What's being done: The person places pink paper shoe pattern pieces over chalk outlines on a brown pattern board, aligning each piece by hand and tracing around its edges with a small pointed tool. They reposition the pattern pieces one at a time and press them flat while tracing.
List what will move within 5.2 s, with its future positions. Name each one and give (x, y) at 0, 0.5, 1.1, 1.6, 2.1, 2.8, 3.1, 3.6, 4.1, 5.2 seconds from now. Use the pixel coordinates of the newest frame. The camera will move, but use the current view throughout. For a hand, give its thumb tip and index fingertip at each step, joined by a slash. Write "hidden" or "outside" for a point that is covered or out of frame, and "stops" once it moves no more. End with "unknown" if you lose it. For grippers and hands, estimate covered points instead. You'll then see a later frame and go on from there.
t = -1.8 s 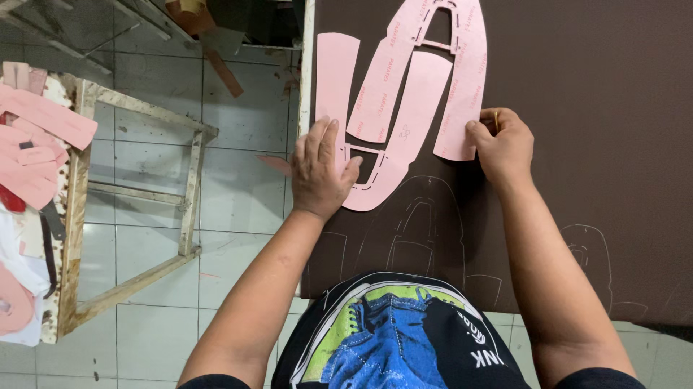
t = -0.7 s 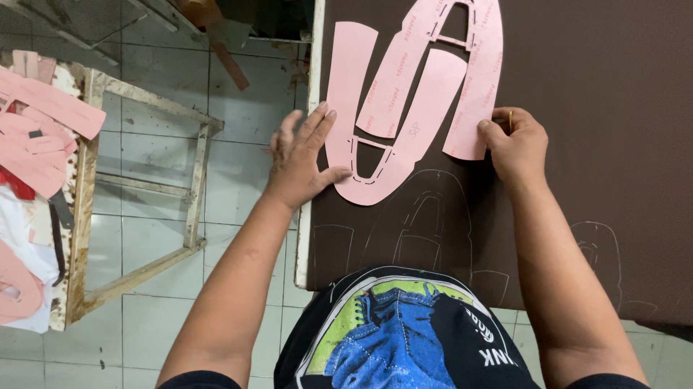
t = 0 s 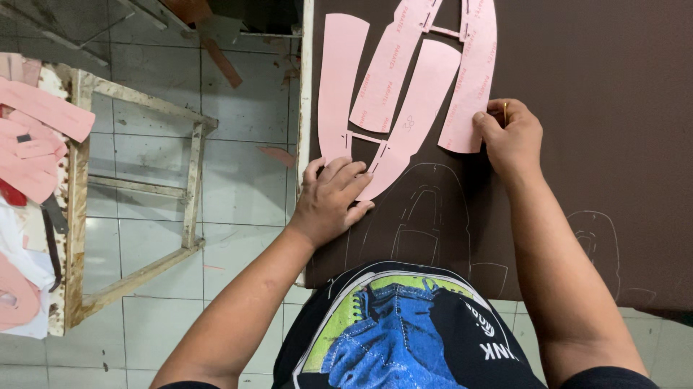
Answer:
left hand: (370, 207)/(369, 176) (365, 209)/(364, 185) (365, 209)/(363, 186) (364, 212)/(362, 188) (363, 212)/(362, 190) (354, 216)/(358, 188) (355, 210)/(357, 184) (354, 211)/(362, 190) (359, 208)/(366, 189) (358, 206)/(364, 187)

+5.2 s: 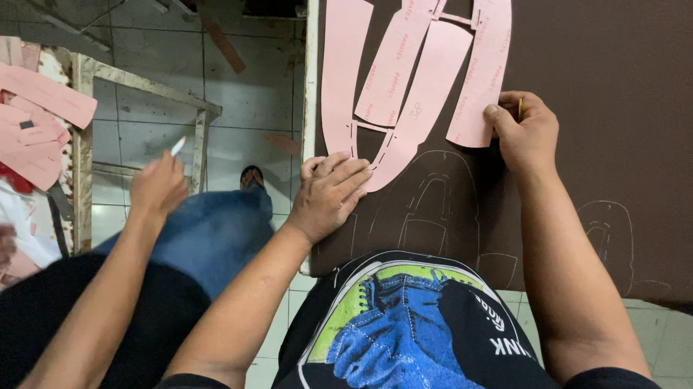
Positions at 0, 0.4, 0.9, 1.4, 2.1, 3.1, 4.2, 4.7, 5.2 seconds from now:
pink U-shaped shoe pattern with red print: (488, 52) (488, 52) (488, 53) (489, 52) (488, 51) (487, 52) (499, 40) (500, 38) (492, 42)
left hand: (364, 194)/(370, 175) (364, 194)/(370, 176) (362, 194)/(369, 176) (362, 194)/(369, 177) (362, 194)/(369, 178) (360, 189)/(360, 165) (367, 193)/(356, 152) stops
right hand: (493, 109)/(497, 103) (491, 109)/(495, 102) (490, 109)/(496, 101) (491, 105)/(495, 97) (492, 106)/(498, 98) (490, 104)/(494, 99) (498, 98)/(505, 91) (499, 99)/(506, 93) (495, 100)/(500, 94)

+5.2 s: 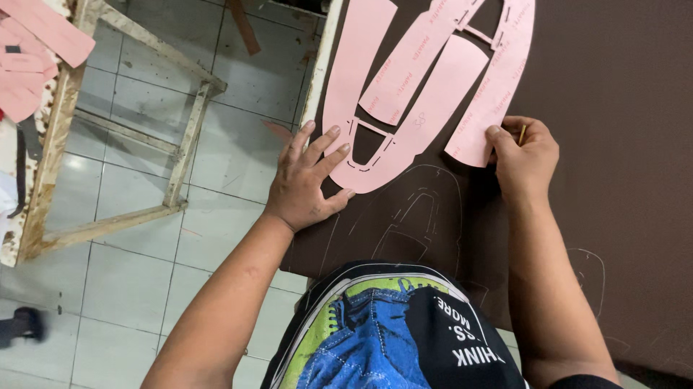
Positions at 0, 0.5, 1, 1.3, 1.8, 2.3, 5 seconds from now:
pink U-shaped shoe pattern with red print: (502, 71) (502, 69) (503, 68) (503, 69) (507, 68) (520, 34) hidden
thin gold tracing pen: (523, 133) (520, 132) (520, 131) (520, 132) (525, 112) (497, 73) hidden
left hand: (349, 194)/(347, 151) (349, 193)/(345, 149) (352, 189)/(348, 146) (355, 193)/(347, 145) (357, 193)/(351, 149) (358, 194)/(334, 133) (354, 197)/(349, 152)
right hand: (494, 127)/(500, 123) (493, 123)/(501, 122) (493, 124)/(502, 122) (493, 125)/(502, 123) (495, 117)/(513, 110) (466, 88)/(481, 62) unknown

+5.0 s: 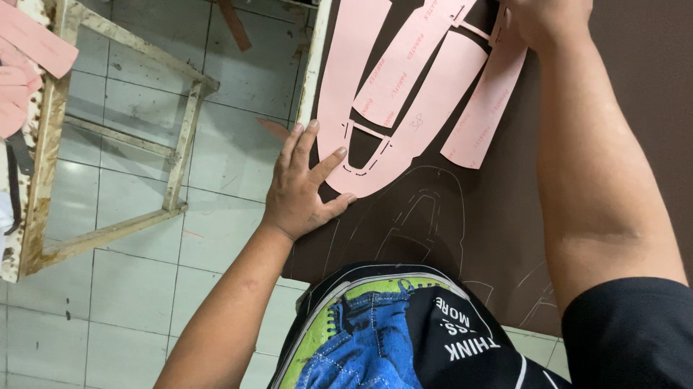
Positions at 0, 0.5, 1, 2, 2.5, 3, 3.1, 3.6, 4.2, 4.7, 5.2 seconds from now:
thin gold tracing pen: hidden hidden hidden (346, 35) (361, 9) outside outside (400, 19) (389, 119) (382, 125) (401, 124)
left hand: (353, 199)/(346, 154) (353, 197)/(345, 153) (356, 181)/(350, 148) (383, 135)/(356, 97) (354, 128)/(363, 54) (357, 119)/(344, 68) (342, 138)/(359, 58) (354, 170)/(361, 64) (356, 161)/(361, 88) (355, 180)/(358, 86) (355, 180)/(357, 83)

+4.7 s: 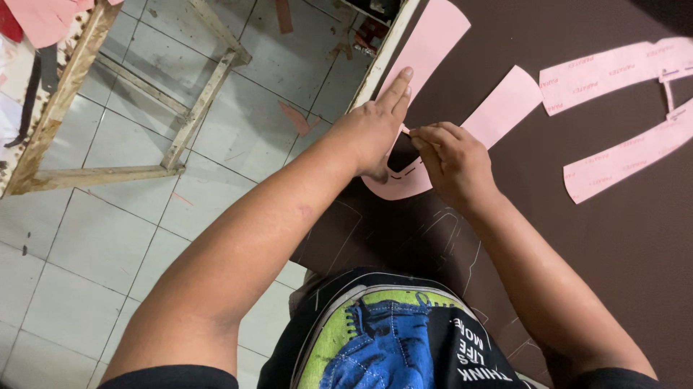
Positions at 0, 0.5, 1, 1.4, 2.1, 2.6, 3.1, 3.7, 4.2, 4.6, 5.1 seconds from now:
thin gold tracing pen: (418, 135) (435, 139) (451, 142) (471, 116) (519, 65) (548, 98) (483, 151) (439, 143) (401, 136) (370, 130) (445, 107)
left hand: (373, 180)/(401, 93) (374, 181)/(401, 90) (387, 128)/(399, 83) (382, 148)/(427, 100) (383, 155)/(451, 129) (386, 156)/(446, 128) (385, 156)/(446, 129) (365, 171)/(417, 99) (378, 156)/(399, 103) (385, 108)/(404, 96) (407, 127)/(400, 99)
right hand: (416, 142)/(415, 133) (422, 167)/(421, 162) (446, 144)/(448, 139) (468, 123)/(471, 118) (534, 54)/(529, 56) (562, 96)/(557, 100) (488, 157)/(493, 155) (430, 197)/(434, 189) (373, 203)/(374, 194) (368, 146)/(366, 135) (442, 107)/(441, 103)

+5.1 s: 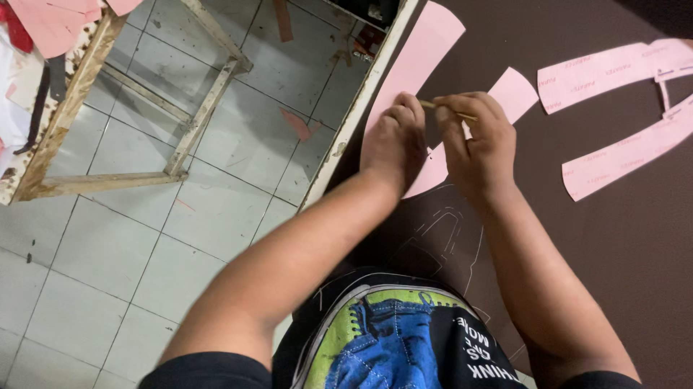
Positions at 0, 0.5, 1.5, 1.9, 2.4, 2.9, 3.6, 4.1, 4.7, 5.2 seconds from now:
thin gold tracing pen: (444, 109) (387, 93) (401, 129) (398, 145) (392, 170) (409, 176) (427, 174) (440, 165) (454, 156) (441, 144)
left hand: (407, 130)/(400, 102) (410, 154)/(411, 129) (371, 167)/(403, 104) (378, 166)/(406, 100) (372, 173)/(404, 100) (378, 151)/(404, 97) (384, 171)/(401, 102) stops
right hand: (441, 109)/(440, 105) (376, 94)/(380, 98) (397, 142)/(403, 139) (396, 154)/(399, 148) (397, 177)/(395, 168) (413, 182)/(412, 176) (419, 176)/(423, 173) (433, 164)/(436, 162) (457, 155)/(456, 153) (433, 147)/(438, 144)

